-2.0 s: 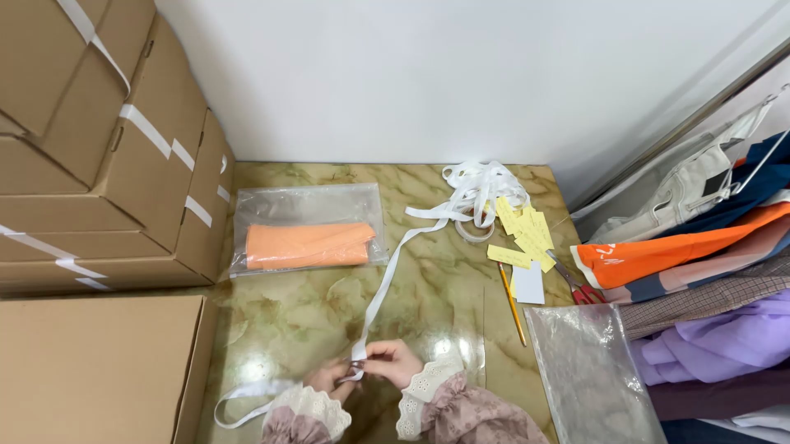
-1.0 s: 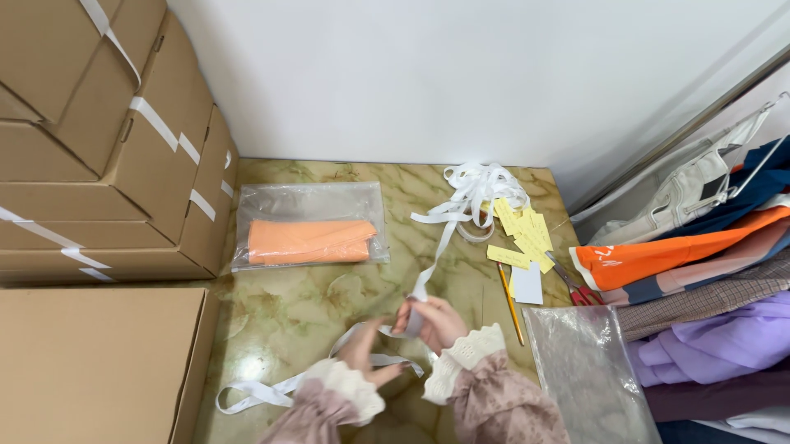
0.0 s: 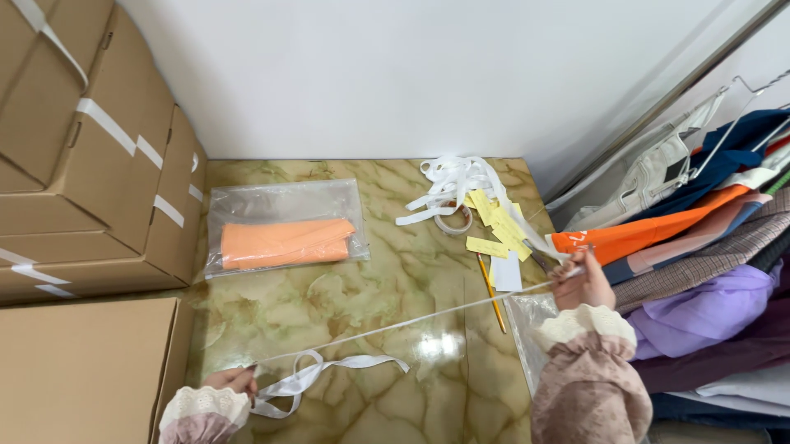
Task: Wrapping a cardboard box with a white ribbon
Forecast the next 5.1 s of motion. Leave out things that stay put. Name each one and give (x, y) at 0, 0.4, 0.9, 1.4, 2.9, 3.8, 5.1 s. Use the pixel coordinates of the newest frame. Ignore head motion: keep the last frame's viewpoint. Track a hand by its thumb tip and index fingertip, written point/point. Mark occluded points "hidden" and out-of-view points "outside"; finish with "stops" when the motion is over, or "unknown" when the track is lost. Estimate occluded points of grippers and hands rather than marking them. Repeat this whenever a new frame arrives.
long white ribbon: (407, 322) (417, 334) (406, 333) (384, 334) (373, 303) (361, 302) (330, 321)
left hand: (254, 374)/(254, 392) (222, 363)/(232, 366) (266, 341)/(271, 347) (266, 340)/(261, 367) (252, 350)/(265, 340) (268, 352)/(264, 343) (258, 374)/(257, 361)
right hand: (586, 249)/(577, 259) (649, 285)/(641, 298) (566, 312)/(572, 320) (409, 355)/(417, 324) (435, 325)/(441, 298) (453, 325)/(460, 299) (355, 311)/(357, 310)

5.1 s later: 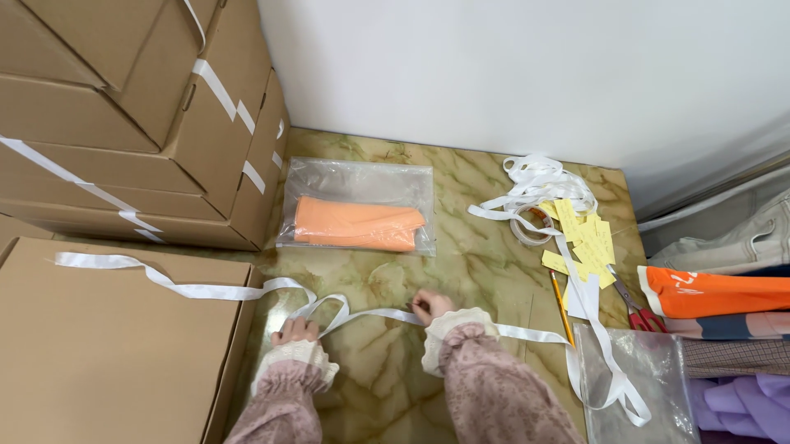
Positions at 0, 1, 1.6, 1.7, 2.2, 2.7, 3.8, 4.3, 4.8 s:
long white ribbon: (389, 313) (379, 318) (398, 301) (395, 311) (403, 301) (400, 304) (396, 314) (393, 315) (389, 318)
left hand: (314, 352)/(315, 339) (308, 337)/(312, 327) (286, 332)/(299, 316) (282, 330)/(293, 315) (281, 332)/(282, 309) (333, 341)/(331, 313) (310, 360)/(314, 352) (298, 338)/(302, 332) (290, 338)/(292, 324)
right hand: (414, 306)/(416, 307) (396, 340)/(403, 330) (463, 313)/(463, 315) (478, 311)/(476, 308) (513, 307)/(519, 310) (453, 320)/(457, 293) (440, 322)/(431, 305) (446, 326)/(437, 306) (447, 330)/(441, 309)

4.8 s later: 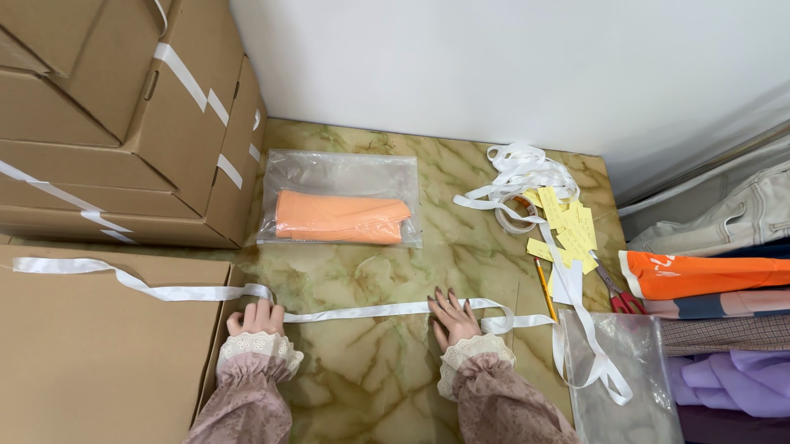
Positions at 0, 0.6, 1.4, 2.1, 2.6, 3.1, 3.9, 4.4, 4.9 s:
long white ribbon: (377, 311) (377, 311) (398, 312) (399, 313) (376, 315) stops
large flat cardboard box without ribbon: (99, 349) (99, 349) (99, 349) (99, 349) (99, 349) (99, 349) (99, 349) (135, 342) (100, 415)
left hand: (275, 336)/(276, 322) (303, 352)/(284, 313) (340, 339)/(320, 310) (334, 341)/(311, 312) (334, 362)/(314, 335) (325, 441)/(312, 414) outside outside outside
right hand: (435, 321)/(429, 299) (433, 325)/(431, 301) (453, 334)/(458, 304) (471, 327)/(483, 304) (419, 367)/(430, 336) outside/(411, 412) outside outside outside

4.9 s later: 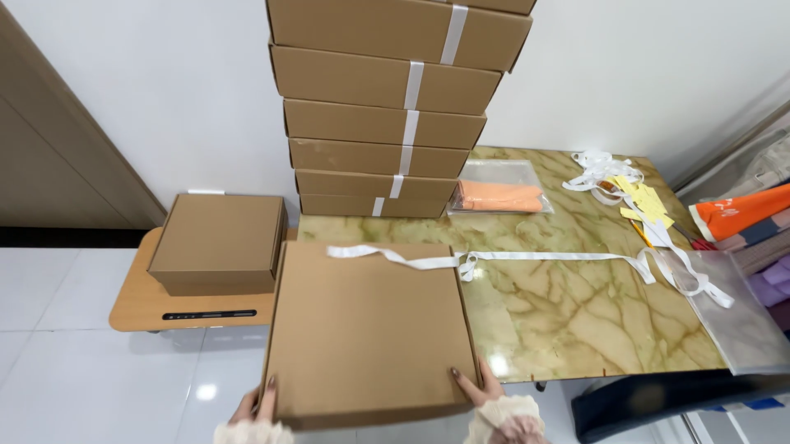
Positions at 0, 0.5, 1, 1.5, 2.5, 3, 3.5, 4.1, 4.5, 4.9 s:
long white ribbon: (537, 255) (529, 254) (533, 254) (546, 251) (546, 251) (546, 251) (546, 251) (546, 251) (546, 251) (462, 247)
large flat cardboard box without ribbon: (368, 331) (356, 342) (349, 340) (365, 339) (332, 364) (434, 336) (598, 283) (582, 260) (574, 261) (574, 261)
left hand: (251, 396)/(267, 380) (270, 380)/(265, 394) stops
right hand: (454, 368)/(464, 350) (396, 287)/(408, 267) (388, 230)/(390, 234) (431, 295)/(446, 269) (452, 388)/(457, 356) (580, 384)/(579, 349) (727, 314)/(716, 297) (676, 269)/(668, 252) (660, 257)/(660, 247) (649, 251)/(650, 243)

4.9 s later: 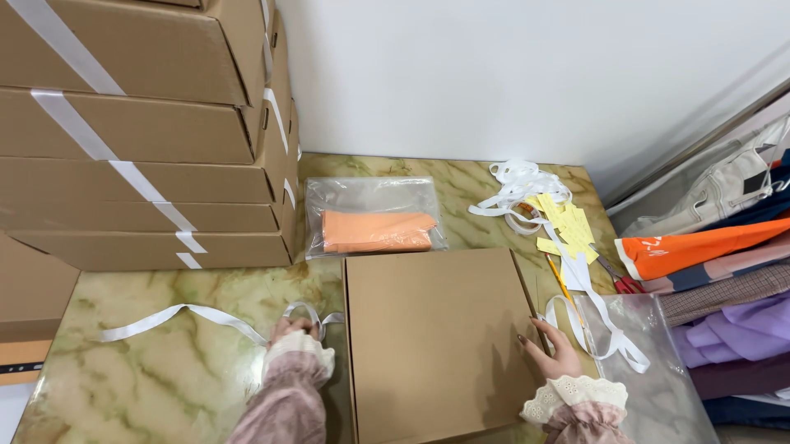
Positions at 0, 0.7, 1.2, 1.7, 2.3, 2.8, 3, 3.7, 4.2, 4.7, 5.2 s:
long white ribbon: (306, 313) (336, 281) (389, 270) (434, 291) (511, 285) (494, 293) (475, 298) (481, 290) (479, 282) (464, 271) (399, 283)
left hand: (318, 335)/(312, 325) (344, 289)/(348, 295) (423, 296)/(415, 298) (410, 311)/(417, 296) (495, 307)/(491, 321) (491, 308)/(486, 324) (486, 311)/(483, 327) (482, 296)/(486, 311) (480, 284)/(484, 296) (444, 255)/(451, 266) (402, 230)/(413, 245)
right hand: (523, 339)/(531, 320) (418, 324)/(412, 296) (378, 308)/(379, 311) (500, 279)/(483, 284) (598, 249)/(597, 250) (592, 283)/(595, 290) (558, 320)/(566, 329) (601, 286)/(602, 284) (654, 253)/(639, 236) (706, 235)/(677, 219) (684, 247)/(656, 234)

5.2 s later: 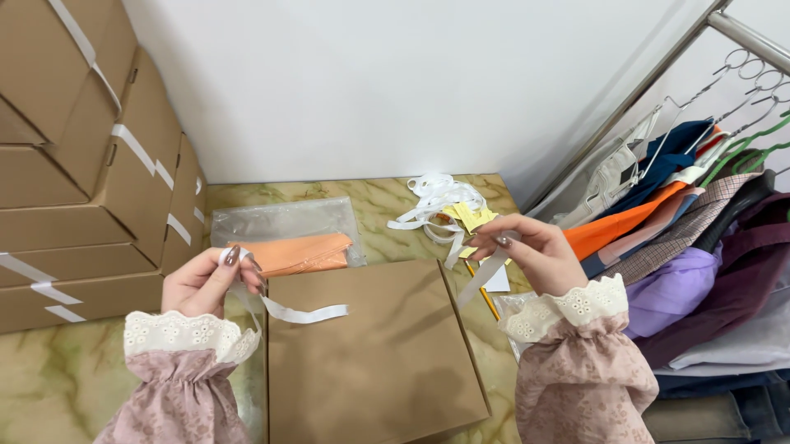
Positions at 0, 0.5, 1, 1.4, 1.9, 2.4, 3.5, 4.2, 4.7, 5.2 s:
long white ribbon: (272, 308) (234, 273) (175, 216) (225, 211) (369, 235) (356, 306) (305, 318) (386, 305) (360, 310) (358, 302)
left hand: (233, 254)/(251, 268) (179, 230)/(201, 238) (160, 174)/(188, 192) (225, 167)/(249, 181) (401, 199)/(398, 206) (329, 271)/(344, 278) (63, 420)/(53, 436) (348, 339)/(348, 330) (319, 336)/(309, 352) (295, 371)/(286, 386)
right hand: (497, 241)/(478, 231) (463, 248)/(444, 243) (405, 252)/(386, 242) (332, 289)/(316, 246) (303, 277)/(295, 257) (336, 286)/(326, 320) (353, 293)/(350, 322) (352, 328)/(355, 352) (410, 279)/(396, 298) (414, 235)/(415, 261)

